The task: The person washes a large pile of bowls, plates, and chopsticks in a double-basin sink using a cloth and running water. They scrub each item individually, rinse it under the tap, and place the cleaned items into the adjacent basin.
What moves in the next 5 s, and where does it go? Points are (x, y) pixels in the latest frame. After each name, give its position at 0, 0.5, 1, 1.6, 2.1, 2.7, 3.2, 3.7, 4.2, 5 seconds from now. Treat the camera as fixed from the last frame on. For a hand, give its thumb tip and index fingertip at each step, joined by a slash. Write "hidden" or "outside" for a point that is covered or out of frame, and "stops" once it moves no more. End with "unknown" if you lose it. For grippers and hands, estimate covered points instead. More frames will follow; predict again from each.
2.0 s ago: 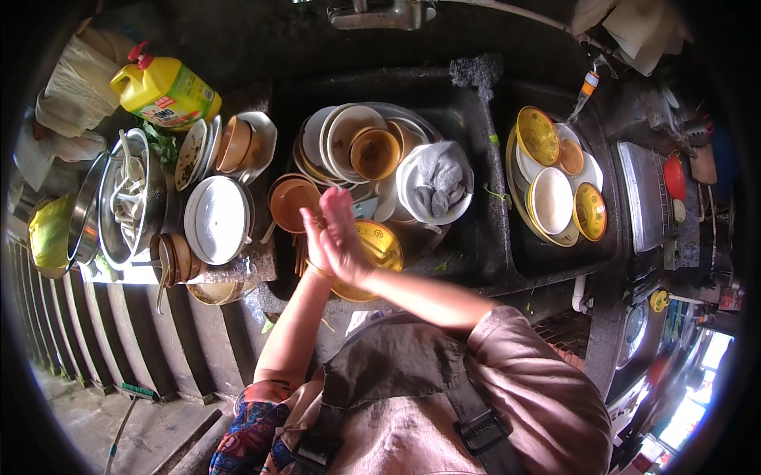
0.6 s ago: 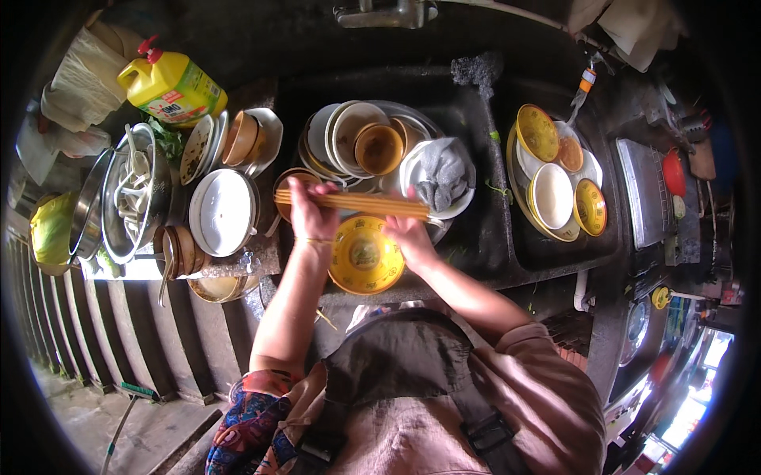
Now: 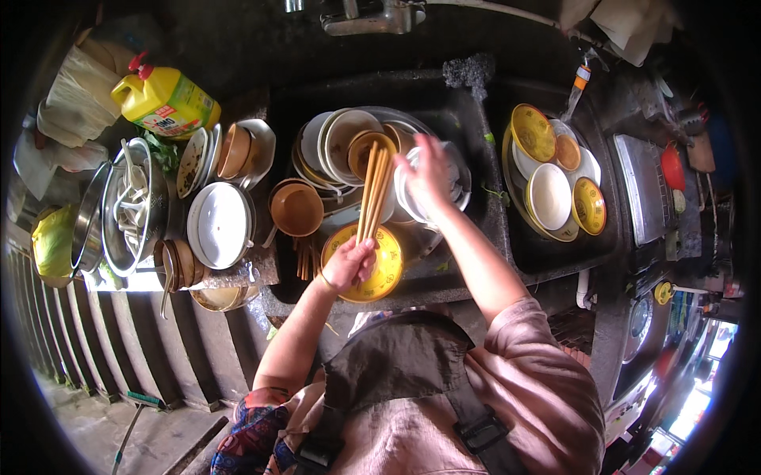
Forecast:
bundle of wooden chopsticks: (372, 199) (396, 170) (377, 197) (396, 216) (411, 204) (354, 199) (364, 210) (342, 208) (337, 201) (334, 125)
grey dishcloth: (442, 176) (396, 180) (442, 146) (420, 169) (415, 186) (448, 165) (425, 164) stops
left hand: (371, 239)/(376, 246) (394, 218)/(390, 220) (378, 233)/(384, 239) (385, 244)/(382, 263) (390, 230)/(389, 214) (337, 226)/(325, 227) (362, 243)/(364, 227) (324, 208)/(345, 187) (319, 205)/(348, 188) (323, 79)/(329, 93)
right hand: (396, 160)/(413, 143) (389, 195)/(404, 173) (449, 143)/(438, 140) (422, 156)/(417, 160) (403, 218)/(399, 212) (445, 194)/(440, 176) (347, 209)/(348, 206) (340, 210)/(348, 185) (339, 202)/(356, 177) outside

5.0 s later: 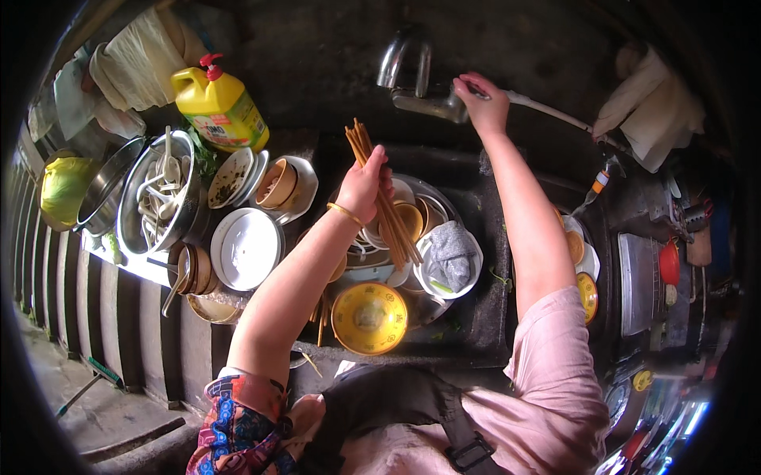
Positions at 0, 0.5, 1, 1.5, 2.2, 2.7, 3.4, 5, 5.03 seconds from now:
bundle of wooden chopsticks: (380, 194) (380, 190) (360, 155) (359, 157) (360, 164) (352, 181) (380, 203) (359, 162) (353, 161)
left hand: (382, 149)/(382, 162) (374, 149)/(387, 163) (347, 135)/(371, 127) (346, 145)/(376, 141) (342, 144)/(382, 140) (340, 145)/(344, 161) (368, 126)/(364, 145) (348, 148)/(373, 138) (341, 149)/(366, 138)
right hand: (456, 82)/(464, 77) (419, 129)/(417, 132) (367, 141)/(376, 130) (374, 146)/(387, 139) (364, 152)/(373, 138) (373, 217)/(384, 198) (373, 238)/(385, 244) (372, 143)/(380, 135) (359, 152)/(372, 140)

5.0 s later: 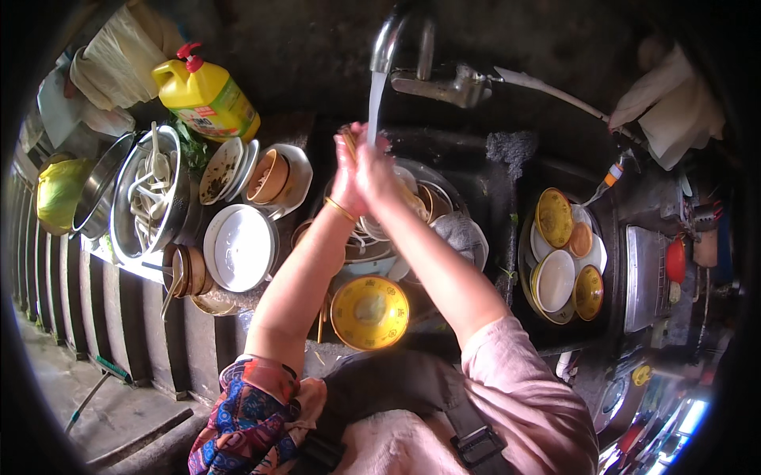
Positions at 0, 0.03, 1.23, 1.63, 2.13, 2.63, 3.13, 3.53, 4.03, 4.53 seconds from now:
bundle of wooden chopsticks: (357, 150) (350, 149) (419, 180) (353, 180) (337, 162) (339, 166) (411, 171) (362, 175) (163, 169) hidden
left hand: (343, 136)/(371, 123) (335, 138)/(363, 123) (339, 185)/(356, 186) (339, 152)/(370, 142) (335, 146)/(373, 132) (346, 141)/(365, 149) (420, 195)/(420, 183) (392, 195)/(393, 187) (253, 113)/(272, 117) (184, 138)/(187, 138)
right hand: (370, 129)/(379, 119) (355, 139)/(371, 124) (439, 149)/(432, 169) (352, 167)/(360, 149) (364, 141)/(366, 129) (393, 145)/(398, 146) (420, 187)/(398, 183) (432, 218)/(428, 209) (449, 225)/(448, 218) (398, 272)/(395, 269)

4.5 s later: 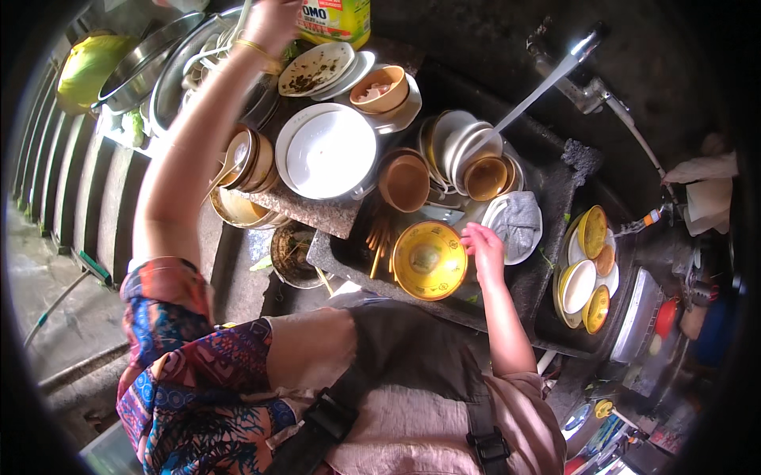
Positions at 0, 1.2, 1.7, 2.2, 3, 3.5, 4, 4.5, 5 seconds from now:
yellow patterned bowl: (429, 260) (429, 258) (452, 257) (497, 242) (493, 207) stops
bundle of wooden chopsticks: (380, 241) (375, 253) (362, 245) (372, 279) (410, 235) (440, 214) (451, 188) (442, 231) (264, 255)
left hand: (300, 19)/(301, 20) (384, 228)/(368, 206) (369, 245)/(358, 254) (355, 297)/(343, 306) (401, 252)/(391, 260) (434, 231)/(426, 245) (455, 213)/(451, 210) (449, 240)/(447, 232) (314, 234)/(305, 236)
right hand: (472, 230)/(468, 227) (453, 261)/(459, 264) (478, 258)/(477, 263) (520, 256)/(517, 256) (427, 250)/(428, 254) (471, 260)/(469, 270) (444, 244)/(452, 227) (474, 210)/(461, 201) (385, 214)/(380, 215)

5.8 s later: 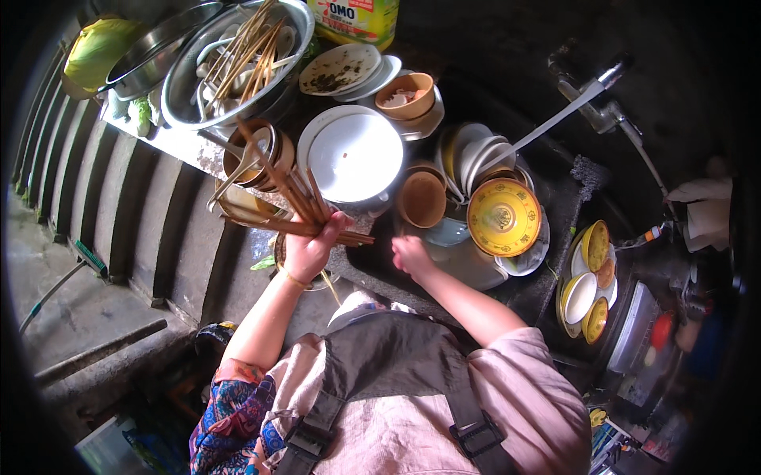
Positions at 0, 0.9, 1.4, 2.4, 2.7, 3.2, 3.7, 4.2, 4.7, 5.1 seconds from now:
bundle of wooden chopsticks: (295, 216) (494, 176) (498, 152) (506, 167) (479, 165) (494, 159) (497, 175) (492, 176) (487, 186) (488, 184)
left hand: (339, 218)/(332, 220) (515, 190)/(513, 192) (514, 187)/(515, 180) (505, 201)/(505, 180) (469, 144)/(492, 142) (483, 131)/(506, 137) (481, 132)/(510, 141) (497, 142)/(496, 149) (491, 161)/(486, 160) (490, 158)/(488, 159)
right hand: (397, 239)/(397, 251) (544, 283)/(541, 298) (567, 202)/(553, 217) (506, 170)/(528, 144) (486, 154)/(489, 144) (494, 141)/(501, 127) (502, 142)/(511, 129) (497, 185)/(495, 165) (526, 200)/(529, 208) (582, 168)/(580, 175)

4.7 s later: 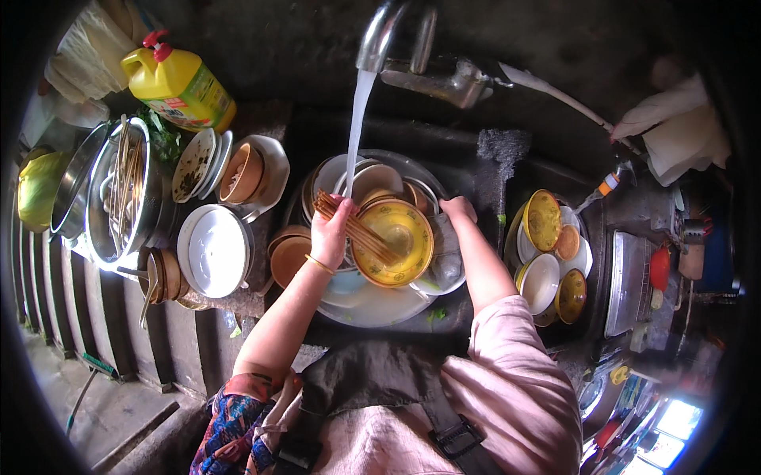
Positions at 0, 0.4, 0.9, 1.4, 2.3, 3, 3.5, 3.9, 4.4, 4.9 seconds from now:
bundle of wooden chopsticks: (353, 228) (353, 225) (365, 224) (358, 231) (358, 243) (344, 229) (356, 217) stops
metal faucet handle: (473, 83) (473, 83) (473, 83) (458, 85) hidden (470, 84) stops
left hand: (347, 200)/(344, 200) (344, 197)/(347, 197) (375, 222)/(368, 202) (369, 219)/(361, 213) (369, 244)/(364, 235) (294, 202)/(340, 181) (325, 186)/(360, 167) (318, 181)/(355, 165) (314, 179)/(355, 169) (307, 182)/(353, 170)
right hand: (443, 201)/(452, 207) (476, 152)/(480, 161) (372, 184)/(375, 181) (430, 81)/(439, 81) (153, 30)/(159, 31) (397, 181)/(343, 178) (349, 191)/(363, 165) (336, 205)/(349, 177) (335, 196)/(360, 170) (329, 195)/(355, 168)

